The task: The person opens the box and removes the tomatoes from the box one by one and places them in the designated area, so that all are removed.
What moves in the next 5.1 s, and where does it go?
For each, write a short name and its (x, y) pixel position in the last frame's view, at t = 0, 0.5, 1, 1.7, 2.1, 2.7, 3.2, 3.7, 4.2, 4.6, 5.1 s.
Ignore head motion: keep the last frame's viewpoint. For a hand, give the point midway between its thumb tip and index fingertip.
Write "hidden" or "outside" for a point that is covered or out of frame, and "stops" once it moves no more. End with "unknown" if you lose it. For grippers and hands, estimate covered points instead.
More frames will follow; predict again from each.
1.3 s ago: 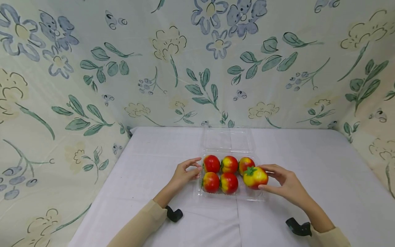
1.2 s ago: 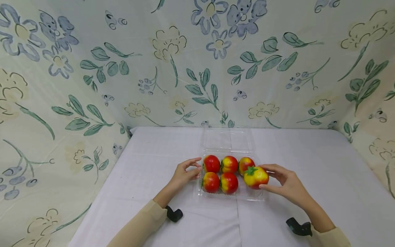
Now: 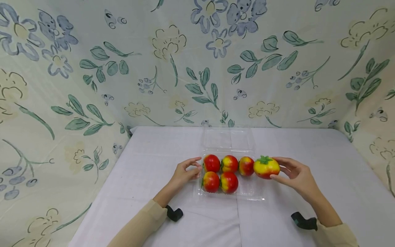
red and yellow tomato: (267, 167) (270, 163) (273, 160) (276, 156) (276, 154) (275, 151) (273, 150) (273, 150) (274, 151) stops
right hand: (276, 168) (280, 164) (283, 160) (286, 157) (286, 153) (285, 150) (283, 149) (282, 150) (283, 151) stops

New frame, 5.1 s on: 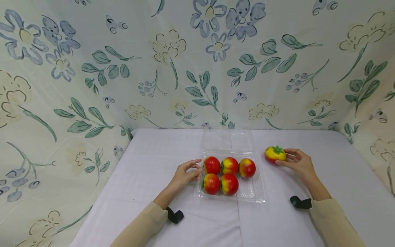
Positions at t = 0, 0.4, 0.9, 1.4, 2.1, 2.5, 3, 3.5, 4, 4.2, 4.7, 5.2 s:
right hand: (284, 155) (286, 155) (290, 155) (294, 153) (286, 156) (276, 162) (262, 170) (251, 176) (242, 180) (239, 180) (236, 182) (233, 183)

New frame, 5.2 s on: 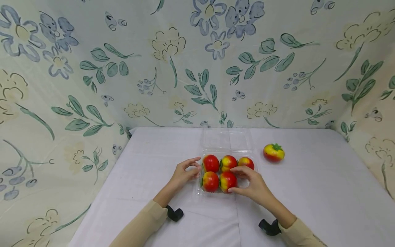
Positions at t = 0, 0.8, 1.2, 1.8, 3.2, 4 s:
red and yellow tomato: (228, 182) (228, 182) (228, 181) (230, 180) (233, 179) (241, 174)
red and yellow tomato: (246, 165) (246, 165) (246, 165) (246, 165) (247, 178) (246, 179)
right hand: (233, 181) (231, 182) (231, 182) (232, 181) (238, 179) (248, 174)

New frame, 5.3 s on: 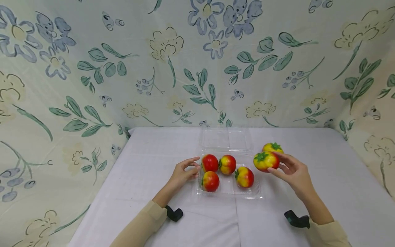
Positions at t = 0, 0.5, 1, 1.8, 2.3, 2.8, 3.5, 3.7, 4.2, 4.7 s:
red and yellow tomato: (266, 161) (275, 159) (281, 158) (287, 157) (292, 156) (294, 154) (297, 153) stops
right hand: (275, 161) (285, 158) (290, 158) (298, 158) (302, 156) (305, 155) stops

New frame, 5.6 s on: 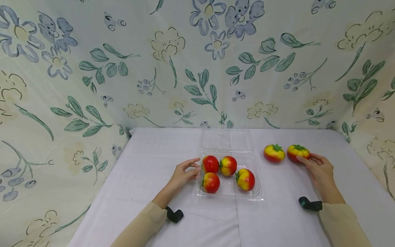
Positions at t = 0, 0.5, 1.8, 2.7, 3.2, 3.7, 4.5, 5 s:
right hand: (308, 155) (308, 156) (316, 158) (315, 153) (296, 155) (279, 161) (264, 168) (258, 173)

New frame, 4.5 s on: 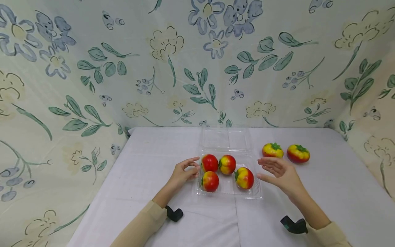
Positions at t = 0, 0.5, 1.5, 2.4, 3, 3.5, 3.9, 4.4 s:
right hand: (263, 167) (257, 171) (250, 177) stops

